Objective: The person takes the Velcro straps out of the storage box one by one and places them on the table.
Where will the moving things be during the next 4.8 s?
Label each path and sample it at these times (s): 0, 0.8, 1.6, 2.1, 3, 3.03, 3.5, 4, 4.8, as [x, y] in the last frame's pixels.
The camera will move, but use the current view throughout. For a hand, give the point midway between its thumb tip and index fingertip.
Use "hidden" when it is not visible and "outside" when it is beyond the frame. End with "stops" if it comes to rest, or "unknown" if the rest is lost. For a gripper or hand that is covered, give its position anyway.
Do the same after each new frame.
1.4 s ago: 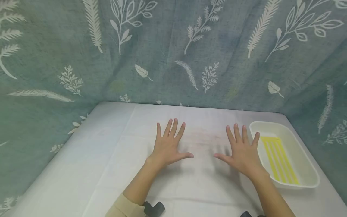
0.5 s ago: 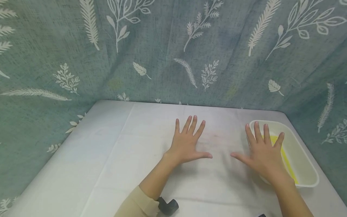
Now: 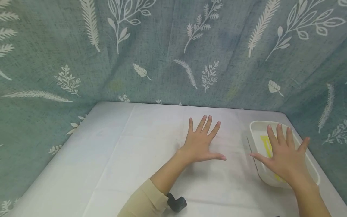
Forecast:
white plastic storage box: [278, 145] [278, 145] [278, 145] [280, 153] [273, 153] [272, 153] [266, 151] [258, 149] [248, 147]
left hand: [216, 139] [237, 142] [251, 146] [256, 152] [247, 153] [247, 153] [240, 152] [233, 151] [224, 149]
right hand: [253, 139] [286, 144] [292, 150] [295, 152] [289, 160] [289, 160] [283, 160] [274, 159] [264, 156]

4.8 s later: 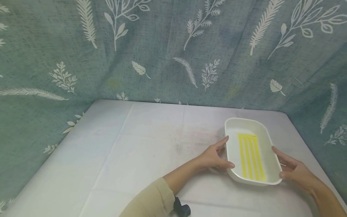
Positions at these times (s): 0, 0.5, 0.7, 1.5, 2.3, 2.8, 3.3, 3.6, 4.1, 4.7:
white plastic storage box: [252, 151] [247, 151] [244, 150] [231, 150] [219, 150] [211, 151] [205, 151] stops
left hand: [224, 150] [218, 150] [216, 150] [203, 149] [190, 150] [183, 151] [177, 152] [177, 152] [174, 138] [185, 114]
right hand: [265, 157] [258, 157] [256, 156] [243, 156] [231, 156] [224, 157] [219, 158] stops

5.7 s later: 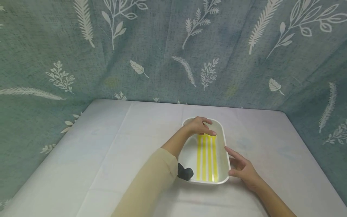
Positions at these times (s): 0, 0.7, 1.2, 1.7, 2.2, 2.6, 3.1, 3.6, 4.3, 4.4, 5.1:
yellow Velcro strap: [215, 157] [215, 157] [215, 157] [213, 156] [213, 156] [214, 156] [212, 152] [218, 147] [222, 144] [224, 143] [221, 137]
left hand: [207, 129] [209, 138] [208, 140] [210, 141] [208, 142] [208, 142] [207, 139] [210, 136] [216, 131] [216, 130] [216, 119]

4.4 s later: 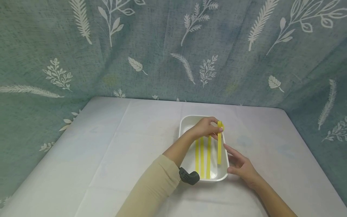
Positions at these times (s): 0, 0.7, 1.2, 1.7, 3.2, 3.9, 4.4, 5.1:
yellow Velcro strap: [220, 143] [217, 135] [210, 133] [197, 129] [163, 139] [166, 140] [166, 142] [168, 143]
left hand: [215, 127] [215, 117] [209, 114] [195, 112] [161, 125] [164, 131] [162, 133] [165, 135]

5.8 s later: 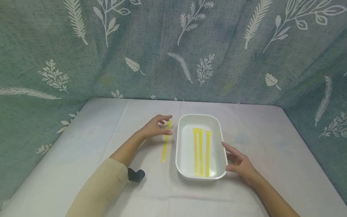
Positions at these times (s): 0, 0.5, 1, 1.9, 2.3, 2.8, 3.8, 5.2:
yellow Velcro strap: [208, 154] [208, 154] [208, 154] [208, 154] [208, 154] [207, 154] [208, 148] [202, 132]
left hand: [166, 124] [177, 117] [195, 119] [203, 134] [202, 136] [202, 139] [210, 130] [201, 117]

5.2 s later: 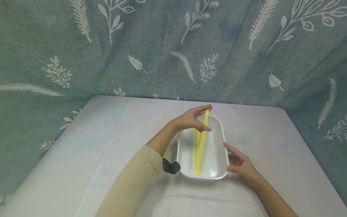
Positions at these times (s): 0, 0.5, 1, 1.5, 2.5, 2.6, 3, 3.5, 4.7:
yellow Velcro strap: [204, 133] [187, 128] [171, 128] [159, 137] stops
left hand: [203, 117] [186, 112] [169, 113] [158, 122] [158, 129] [157, 129] [158, 130] [158, 126] [188, 111]

